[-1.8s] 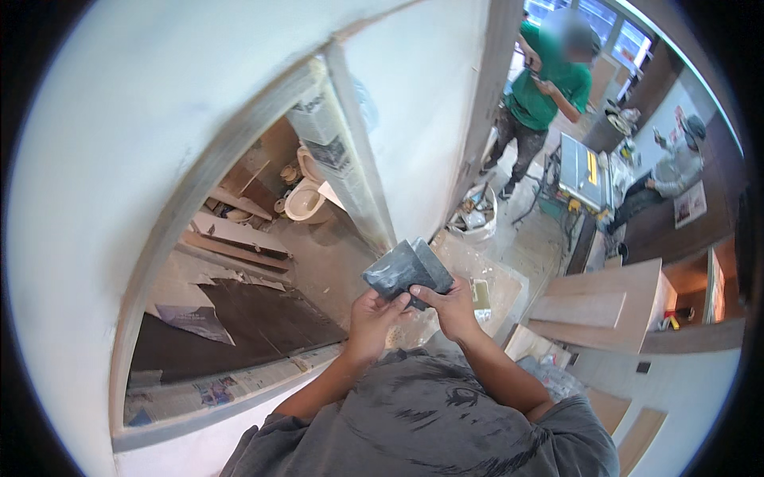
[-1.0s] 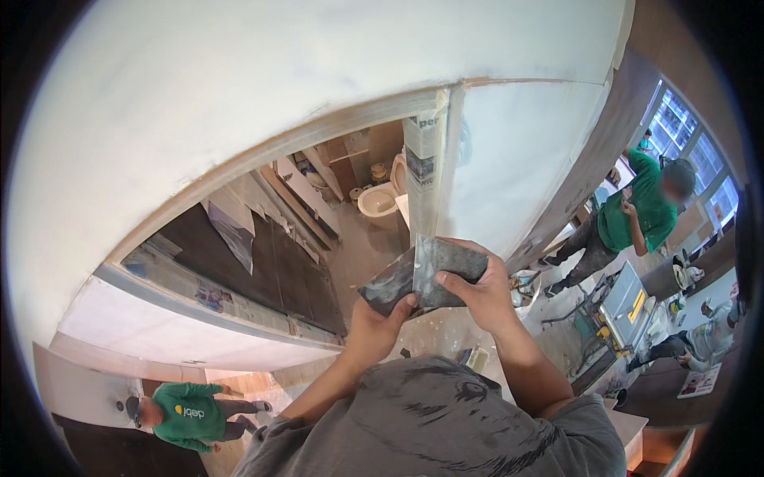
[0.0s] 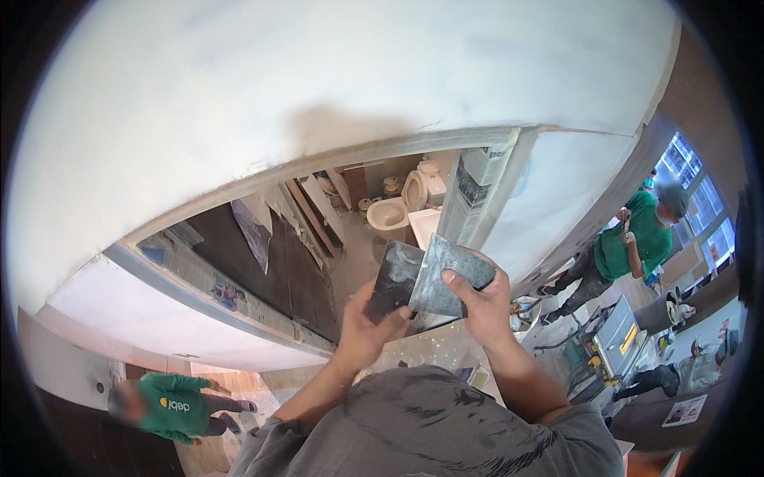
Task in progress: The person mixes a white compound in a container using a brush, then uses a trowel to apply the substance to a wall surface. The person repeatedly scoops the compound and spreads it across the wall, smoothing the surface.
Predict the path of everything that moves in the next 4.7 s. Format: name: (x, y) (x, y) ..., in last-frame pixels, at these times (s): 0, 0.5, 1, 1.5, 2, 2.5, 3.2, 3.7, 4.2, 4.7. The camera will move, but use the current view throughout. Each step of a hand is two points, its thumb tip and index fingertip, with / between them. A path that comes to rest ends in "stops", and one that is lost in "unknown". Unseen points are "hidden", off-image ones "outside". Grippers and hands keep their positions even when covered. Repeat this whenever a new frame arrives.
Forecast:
flat metal scraper blade: (394, 280) (398, 290) (392, 292) (394, 298) (390, 291) (388, 290) (384, 285) (384, 278) (381, 266) (398, 278)
flat metal scraper blade: (451, 277) (456, 283) (455, 281) (450, 289) (451, 279) (448, 278) (438, 277) (434, 275) (453, 260) (455, 257)
left hand: (410, 306)/(401, 281) (419, 304)/(410, 280) (426, 304)/(412, 283) (426, 307)/(416, 288) (422, 302)/(411, 282) (415, 299)/(404, 276) (412, 300)/(398, 269) (412, 299)/(398, 273) (366, 273)/(382, 281) (393, 274)/(396, 264)
right hand: (445, 276)/(445, 258) (448, 282)/(448, 256) (448, 281)/(446, 257) (443, 291)/(438, 266) (442, 281)/(440, 252) (440, 275)/(438, 249) (428, 280)/(424, 253) (427, 277)/(421, 253) (450, 267)/(445, 242) (452, 264)/(464, 235)

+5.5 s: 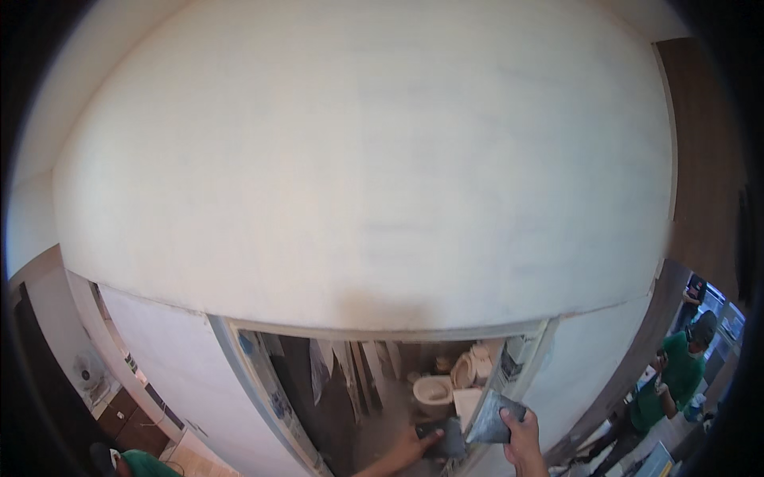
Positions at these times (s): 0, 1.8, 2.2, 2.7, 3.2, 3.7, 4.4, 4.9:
flat metal scraper blade: (441, 438) (325, 418) (300, 423) (269, 417) (253, 414) (308, 412) (427, 448) (446, 430)
flat metal scraper blade: (494, 419) (450, 257) (282, 93) (248, 69) (255, 42) (264, 129) (460, 436) (525, 444)
left hand: (441, 433)/(442, 425) (321, 409)/(325, 400) (297, 421)/(299, 411) (264, 416)/(265, 406) (248, 414)/(252, 405) (297, 418)/(304, 411) (420, 440)/(434, 440) (445, 432)/(447, 418)
right hand: (504, 410)/(501, 405) (450, 277)/(459, 242) (279, 88)/(297, 78) (246, 63)/(264, 53) (251, 36)/(267, 26) (264, 115)/(262, 96) (463, 409)/(450, 405) (528, 439)/(535, 425)

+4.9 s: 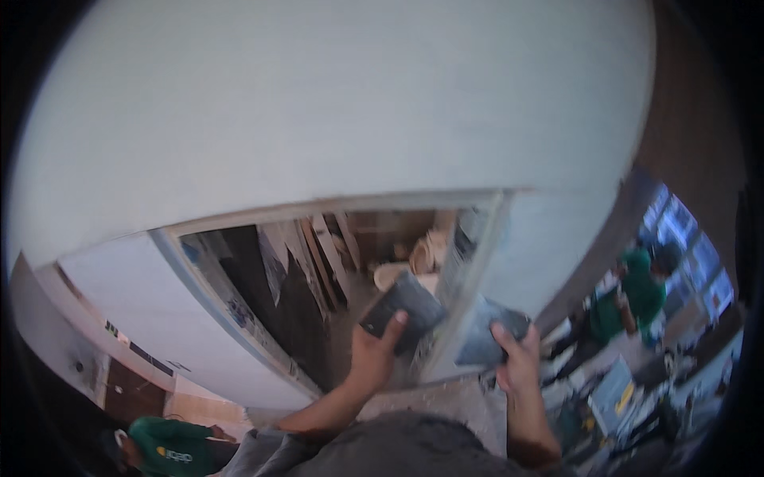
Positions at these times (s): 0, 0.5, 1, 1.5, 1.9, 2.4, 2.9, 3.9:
flat metal scraper blade: (403, 314) (436, 342) (427, 340) (435, 360) (458, 377) (479, 377) (482, 367) (474, 367)
flat metal scraper blade: (492, 333) (483, 344) (502, 350) (476, 379) (496, 381) (499, 406) (514, 388) (511, 381)
left hand: (402, 316)/(403, 299) (451, 353)/(450, 325) (429, 342)/(433, 338) (436, 349)/(447, 351) (457, 365)/(467, 369) (482, 374)/(488, 372) (485, 361)/(489, 357) (478, 362)/(483, 356)
right hand: (494, 327)/(501, 311) (482, 336)/(485, 322) (500, 346)/(504, 336) (467, 397)/(460, 382) (482, 406)/(482, 381) (504, 390)/(500, 377) (502, 381)/(511, 367) (497, 378)/(500, 383)

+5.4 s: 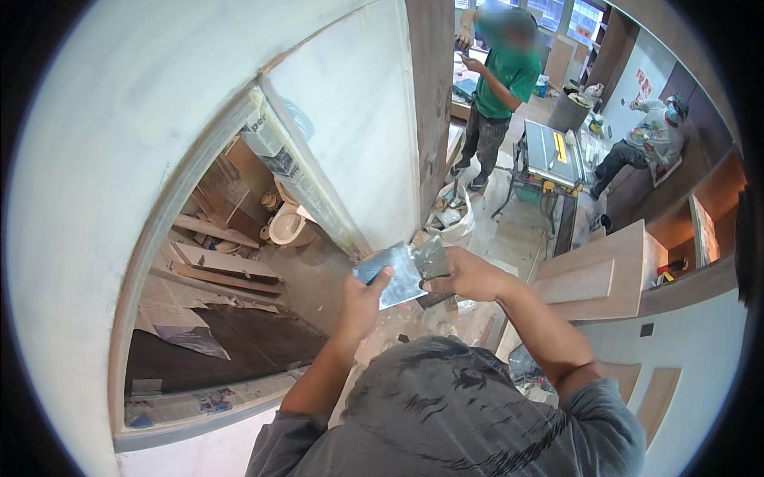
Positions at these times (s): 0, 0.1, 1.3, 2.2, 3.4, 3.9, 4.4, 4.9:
flat metal scraper blade: (390, 275) (386, 274) (407, 282) (360, 281) (400, 326) (369, 331) (426, 310) (434, 306)
flat metal scraper blade: (431, 266) (431, 265) (441, 301) (388, 250) (424, 293) (481, 303) (452, 287) (475, 307)
left hand: (396, 271)/(396, 258) (390, 268)/(389, 256) (407, 274)/(411, 263) (341, 269)/(359, 272) (394, 305)/(403, 317) (370, 327)/(364, 325) (426, 310)/(425, 309) (434, 305)/(434, 305)
right hand: (425, 283)/(425, 278) (427, 280)/(425, 270) (427, 301)/(440, 297) (407, 270)/(390, 252) (423, 289)/(425, 286) (483, 303)/(481, 298) (452, 276)/(455, 272) (469, 288)/(471, 287)

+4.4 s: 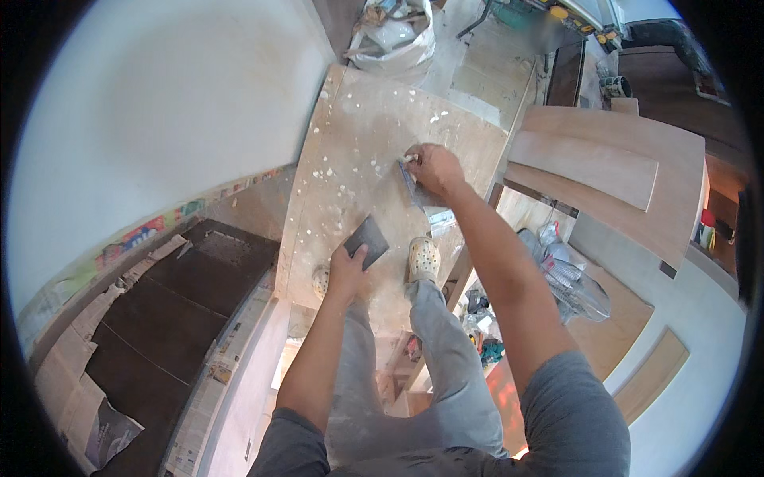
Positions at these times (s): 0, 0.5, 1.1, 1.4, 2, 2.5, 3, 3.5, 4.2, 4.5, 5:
flat metal scraper blade: (366, 243) (381, 233) (385, 238) (385, 249) (381, 255) (394, 215) (419, 188) (423, 200) (420, 201) (408, 213) (423, 284)
flat metal scraper blade: (413, 185) (464, 228) (457, 232) (455, 242) (453, 228) (472, 263) hidden hidden hidden (479, 273) (530, 307)
long wooden stirring stick: (412, 159) (452, 186) (442, 185) (437, 197) (438, 180) (456, 211) (484, 245) (481, 240) (485, 239) (471, 206) (474, 241)
left hand: (365, 246)/(363, 238) (380, 233)/(379, 227) (381, 235)/(381, 230) (381, 245)/(382, 239) (379, 252)/(379, 247) (394, 214)/(389, 204) (414, 187)/(412, 179) (409, 182)/(417, 190) (405, 189)/(413, 193) (388, 198)/(397, 204) (380, 249)/(410, 251)
right hand: (412, 164)/(415, 150) (450, 188)/(452, 181) (442, 187)/(445, 184) (437, 200)/(442, 204) (441, 187)/(444, 186) (466, 220)/(465, 215) (516, 281)/(513, 268) (515, 286)/(511, 271) (525, 289)/(520, 275) (485, 215)/(484, 211) (539, 290)/(508, 283)

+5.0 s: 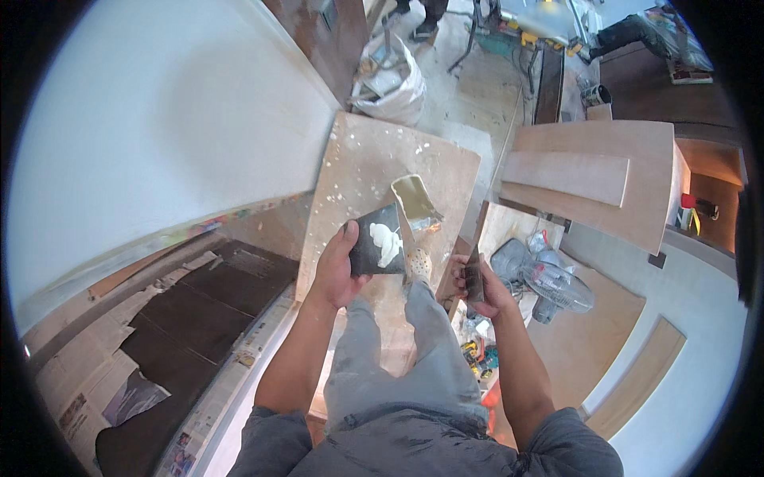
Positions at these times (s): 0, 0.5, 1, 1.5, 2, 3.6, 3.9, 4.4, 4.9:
flat metal scraper blade: (376, 242) (126, 362) hidden outside hidden hidden outside outside outside
flat metal scraper blade: (474, 275) (395, 354) hidden hidden hidden hidden hidden hidden hidden
left hand: (349, 220)/(370, 226) (150, 405)/(115, 353) unknown
right hand: (477, 261)/(456, 259) (439, 363)/(393, 293) unknown

